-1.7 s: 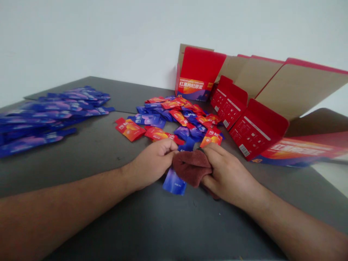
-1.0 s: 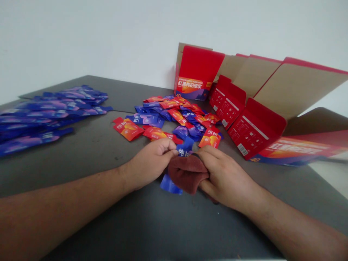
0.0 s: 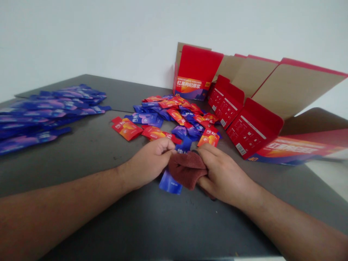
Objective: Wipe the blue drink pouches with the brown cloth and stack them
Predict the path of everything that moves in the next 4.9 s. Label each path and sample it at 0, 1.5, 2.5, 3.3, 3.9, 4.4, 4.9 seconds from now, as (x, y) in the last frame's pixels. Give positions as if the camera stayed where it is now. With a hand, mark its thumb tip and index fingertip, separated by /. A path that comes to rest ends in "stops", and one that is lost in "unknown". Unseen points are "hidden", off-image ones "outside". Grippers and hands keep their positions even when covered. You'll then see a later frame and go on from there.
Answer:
blue drink pouch: (174, 173) (177, 162) (174, 173) (175, 173) (174, 175) (178, 160) (177, 162)
brown cloth: (188, 169) (184, 185) (190, 162) (191, 162) (188, 168) (185, 178) (183, 186)
right hand: (197, 171)/(194, 167) (191, 179)/(186, 171) (199, 167)/(197, 162) (200, 167)/(197, 163) (198, 171)/(194, 166) (196, 175)/(190, 170) (193, 179)/(187, 174)

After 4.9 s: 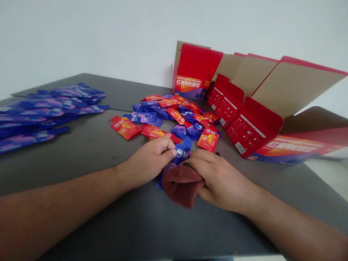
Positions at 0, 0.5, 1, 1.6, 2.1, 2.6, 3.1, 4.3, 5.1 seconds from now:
blue drink pouch: (176, 161) (175, 164) (175, 163) (173, 171) (177, 159) (175, 164) (175, 164) (176, 161) (173, 172)
brown cloth: (182, 186) (181, 192) (182, 189) (185, 172) (183, 180) (180, 194) (181, 191) (182, 187) (184, 173)

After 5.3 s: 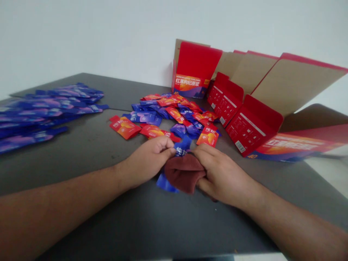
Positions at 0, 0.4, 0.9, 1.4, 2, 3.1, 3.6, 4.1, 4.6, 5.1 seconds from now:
blue drink pouch: (172, 171) (174, 163) (170, 159) (165, 173) (178, 161) (178, 155) (179, 154) (175, 165) stops
brown cloth: (184, 172) (180, 191) (214, 153) (213, 169) (211, 154) (184, 185) (184, 179) (191, 159) (194, 153) (191, 158)
left hand: (175, 149)/(172, 156) (176, 150)/(171, 156) (171, 141)/(170, 144) (180, 158)/(178, 165) (176, 145)/(172, 154) (175, 150)/(169, 154) stops
right hand: (195, 172)/(189, 166) (189, 181)/(180, 175) (206, 151)/(204, 149) (195, 170)/(185, 161) (202, 151)/(197, 146) (194, 173)/(187, 169) (195, 171)/(187, 165) (198, 163)/(194, 159) (199, 160)/(198, 157) (198, 164)/(196, 160)

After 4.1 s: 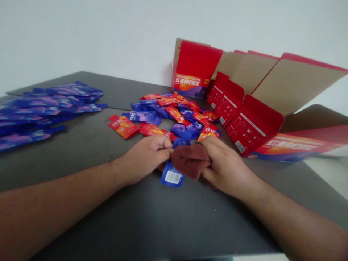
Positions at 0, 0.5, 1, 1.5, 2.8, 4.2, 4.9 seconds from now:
brown cloth: (191, 159) (194, 153) (191, 158) (186, 172) (188, 166) (184, 182) (188, 165)
right hand: (198, 163)/(194, 160) (199, 160)/(198, 158) (198, 164)/(195, 160) (195, 171)/(190, 167) (197, 169)/(193, 165) (195, 177)/(189, 173) (198, 169)/(197, 166)

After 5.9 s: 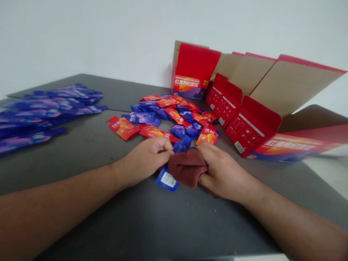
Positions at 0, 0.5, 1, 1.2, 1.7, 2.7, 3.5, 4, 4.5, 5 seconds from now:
blue drink pouch: (171, 167) (173, 171) (175, 160) (174, 169) (177, 167) (176, 168) (177, 156) (177, 159) stops
brown cloth: (187, 167) (190, 162) (184, 185) (193, 156) (199, 147) (197, 150) (180, 196) (182, 191) (184, 187) (182, 199)
right hand: (198, 170)/(196, 167) (200, 164)/(197, 159) (197, 177)/(189, 171) (201, 165)/(199, 160) (201, 153)/(200, 148) (201, 157)/(199, 152) (188, 186)/(179, 178) (192, 180)/(183, 173) (195, 177)/(188, 171) (192, 185)/(181, 177)

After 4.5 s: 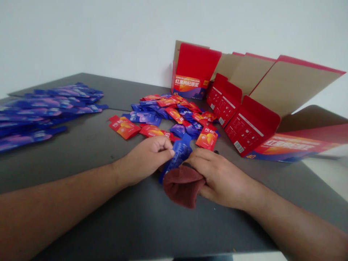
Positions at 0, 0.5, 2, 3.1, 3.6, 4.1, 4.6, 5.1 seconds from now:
blue drink pouch: (177, 158) (176, 159) (174, 166) (176, 159) (178, 153) (150, 132) outside outside
brown cloth: (183, 186) (181, 197) (188, 164) (181, 193) (187, 180) (204, 161) (198, 165) (198, 166)
left hand: (175, 152)/(169, 157) (175, 151)/(169, 156) (173, 152)/(169, 156) (175, 151)/(169, 157) (174, 151)/(169, 156) (144, 124)/(139, 128) outside outside
right hand: (194, 175)/(187, 170) (191, 183)/(181, 176) (197, 169)/(190, 161) (189, 184)/(180, 176) (195, 175)/(188, 171) (195, 164)/(198, 159) (191, 165)/(195, 162) (194, 164)/(193, 162)

